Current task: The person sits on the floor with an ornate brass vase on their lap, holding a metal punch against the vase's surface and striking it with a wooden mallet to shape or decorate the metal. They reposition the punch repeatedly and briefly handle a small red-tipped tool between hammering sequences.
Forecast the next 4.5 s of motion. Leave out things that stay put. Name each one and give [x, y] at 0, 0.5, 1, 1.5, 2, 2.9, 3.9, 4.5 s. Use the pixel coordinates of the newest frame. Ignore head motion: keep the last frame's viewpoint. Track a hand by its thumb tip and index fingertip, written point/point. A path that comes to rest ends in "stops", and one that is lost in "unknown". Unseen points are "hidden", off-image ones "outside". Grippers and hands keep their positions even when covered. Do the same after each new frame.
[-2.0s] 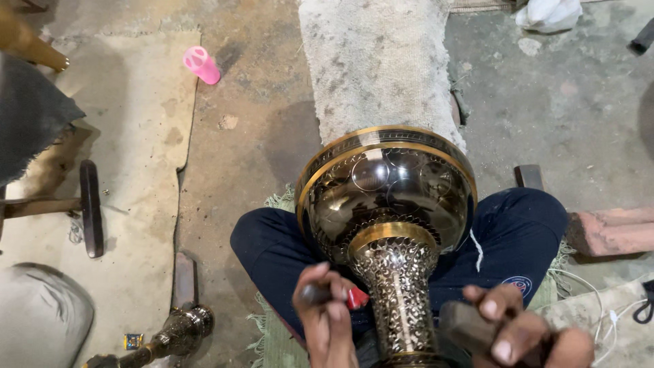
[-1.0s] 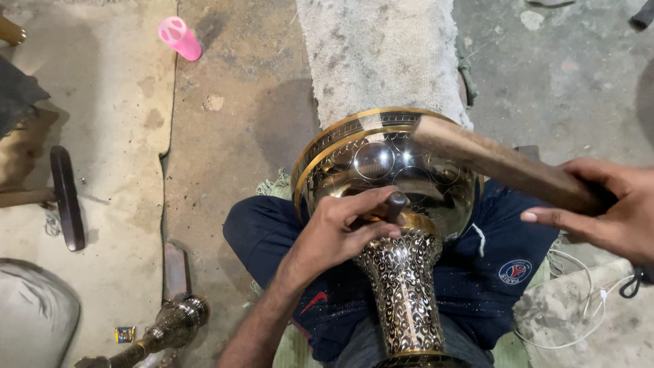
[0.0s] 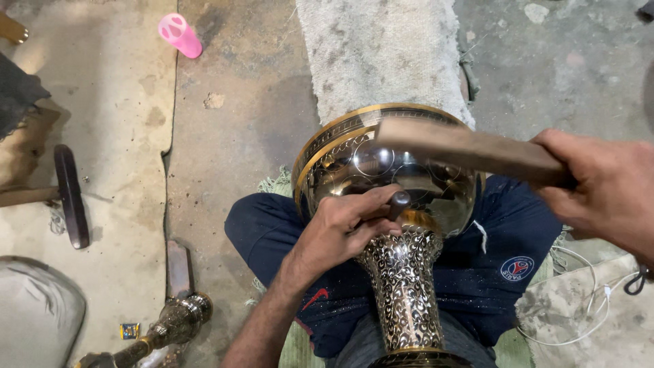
wooden mallet stick: [475, 150] [475, 167] [464, 195] [462, 205] [483, 166] [475, 176] [431, 175] [423, 183]
red-tipped metal punch: [396, 206] [395, 207] [397, 208] [399, 210] [401, 211] [380, 207] [369, 218] [373, 215]
left hand: [393, 225]/[404, 186] [385, 228]/[395, 195] [389, 229]/[397, 215] [391, 234]/[402, 208] [394, 230]/[409, 194] [382, 227]/[392, 194] [371, 227]/[373, 210] [364, 229]/[372, 215]
right hand: [540, 188]/[535, 165] [535, 203]/[523, 179] [541, 206]/[527, 181] [545, 210]/[531, 193] [547, 193]/[544, 167] [527, 211]/[527, 183] [512, 174]/[493, 152] [501, 177]/[488, 159]

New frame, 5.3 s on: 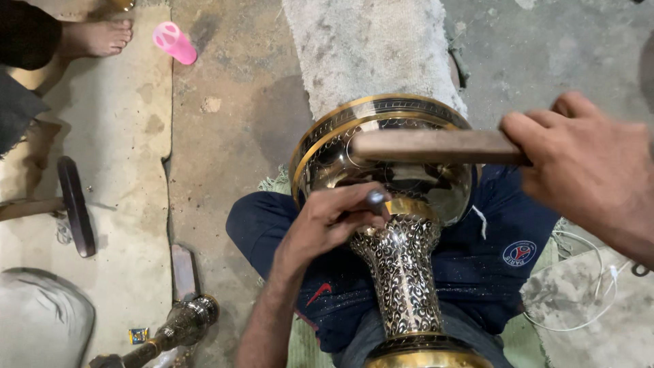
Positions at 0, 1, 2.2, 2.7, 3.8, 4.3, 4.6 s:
wooden mallet stick: [450, 146] [463, 142] [414, 159] [406, 185] [428, 147] [396, 140] [394, 154]
red-tipped metal punch: [377, 203] [380, 205] [367, 205] hidden [360, 209] stops
left hand: [376, 220]/[385, 192] [381, 222]/[379, 186] [369, 221]/[373, 200] [366, 219]/[371, 205] [373, 223]/[371, 199] [367, 220]/[363, 189] [367, 221]/[368, 199]
right hand: [521, 161]/[513, 132] [545, 147]/[521, 124] [510, 164]/[481, 134] [503, 164]/[476, 139] [488, 166]/[493, 133] [473, 144]/[464, 126] [486, 149]/[464, 132]

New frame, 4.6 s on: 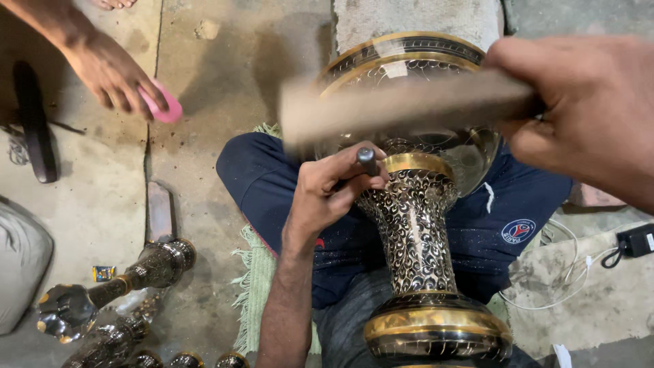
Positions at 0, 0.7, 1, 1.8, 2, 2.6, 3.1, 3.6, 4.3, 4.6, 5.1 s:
wooden mallet stick: [419, 107] [410, 145] [419, 138] [427, 119] [425, 122] [430, 115] [389, 137] [406, 150] [405, 119] [438, 59] [432, 121]
red-tipped metal punch: [369, 163] hidden hidden [377, 164] [379, 163] [360, 170] [359, 174] [357, 173] [356, 173] [360, 168] [338, 154]
left hand: [372, 179]/[378, 155] [365, 177]/[376, 168] [360, 178]/[367, 152] [370, 176]/[388, 153] [373, 178]/[386, 153] [373, 181]/[368, 154] [367, 186]/[365, 164] [361, 188]/[359, 160] [363, 179]/[366, 160] [361, 180]/[372, 156] [351, 160]/[352, 142]
right hand: [520, 113]/[504, 90] [516, 130]/[503, 100] [514, 128]/[500, 96] [543, 118]/[513, 88] [520, 118]/[500, 90] [497, 129]/[438, 95] [490, 136]/[416, 103] [486, 140]/[430, 112] [503, 116]/[449, 94] [514, 98]/[476, 44] [531, 131]/[472, 97]

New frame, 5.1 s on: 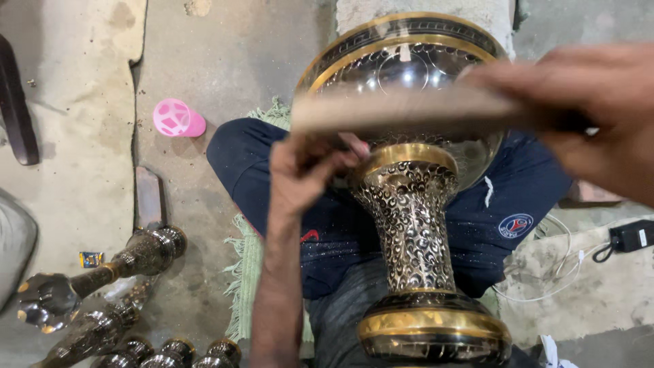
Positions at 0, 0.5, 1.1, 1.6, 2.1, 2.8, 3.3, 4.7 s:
wooden mallet stick: [434, 110] [534, 153] [536, 176] [587, 151] [516, 180] [510, 159] [492, 185] [570, 182]
red-tipped metal punch: [335, 143] [440, 145] [432, 158] [431, 164] [429, 167] [437, 168] hidden [445, 173]
left hand: [348, 149]/[350, 131] [425, 169]/[452, 138] [406, 178]/[440, 143] [407, 182]/[439, 150] [403, 179]/[444, 153] [404, 180]/[445, 157] [412, 176]/[444, 161] [418, 189]/[461, 160]
right hand: [537, 124]/[478, 86] [572, 206]/[568, 143] [542, 217]/[556, 157] [541, 213]/[559, 159] [543, 214]/[545, 171] [545, 207]/[555, 156] [533, 219]/[548, 171] [529, 214]/[557, 165]

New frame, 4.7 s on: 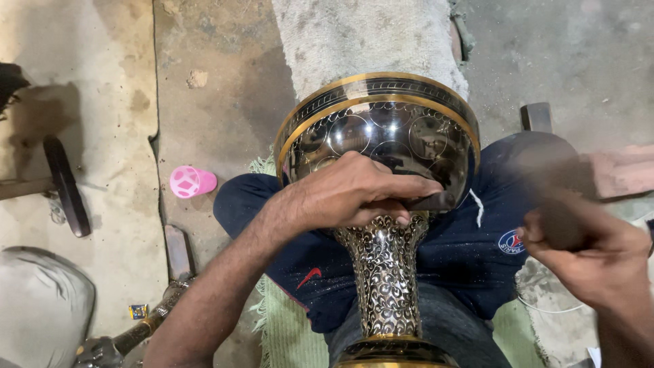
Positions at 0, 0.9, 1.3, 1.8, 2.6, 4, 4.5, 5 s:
wooden mallet stick: [557, 194] [522, 195] [548, 205] [502, 186] [587, 212] [516, 197] [594, 236] [484, 212]
red-tipped metal punch: [426, 202] [431, 195] [432, 200] [447, 205] [442, 204] [445, 201] [445, 206] [453, 211]
left hand: [404, 220]/[439, 188] [408, 207]/[441, 182] [407, 212]/[444, 184] [420, 220]/[460, 191] [411, 215]/[455, 190] [419, 217]/[456, 190] [416, 222]/[453, 194] [428, 226]/[463, 201]
right hand: [522, 230]/[541, 178] [537, 226]/[548, 184] [534, 232]/[550, 206] [501, 254]/[514, 209] [508, 252]/[529, 211] [517, 244]/[537, 201] [512, 249]/[530, 228] [490, 262]/[494, 241]

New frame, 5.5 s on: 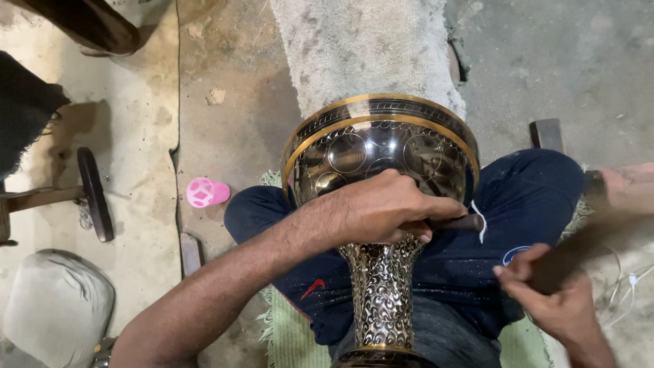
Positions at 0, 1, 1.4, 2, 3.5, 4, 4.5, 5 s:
wooden mallet stick: [588, 245] [505, 244] [498, 252] [606, 281] [505, 253] [600, 276] [473, 219] [601, 277]
red-tipped metal punch: [456, 223] [447, 230] [442, 230] [458, 230] [462, 240] [461, 241] [465, 244] [465, 246]
left hand: [432, 239]/[464, 211] [425, 242]/[462, 221] [427, 243]/[456, 224] [435, 242]/[471, 221] [435, 250]/[469, 234] [430, 247]/[471, 233] [436, 244]/[481, 233] [436, 254]/[467, 241]
right hand: [507, 271]/[520, 267] [497, 266]/[509, 264] [496, 279]/[503, 265] [503, 266]/[520, 261] [483, 275]/[495, 279] [491, 268]/[496, 267] [473, 265]/[478, 246] [485, 268]/[497, 270]

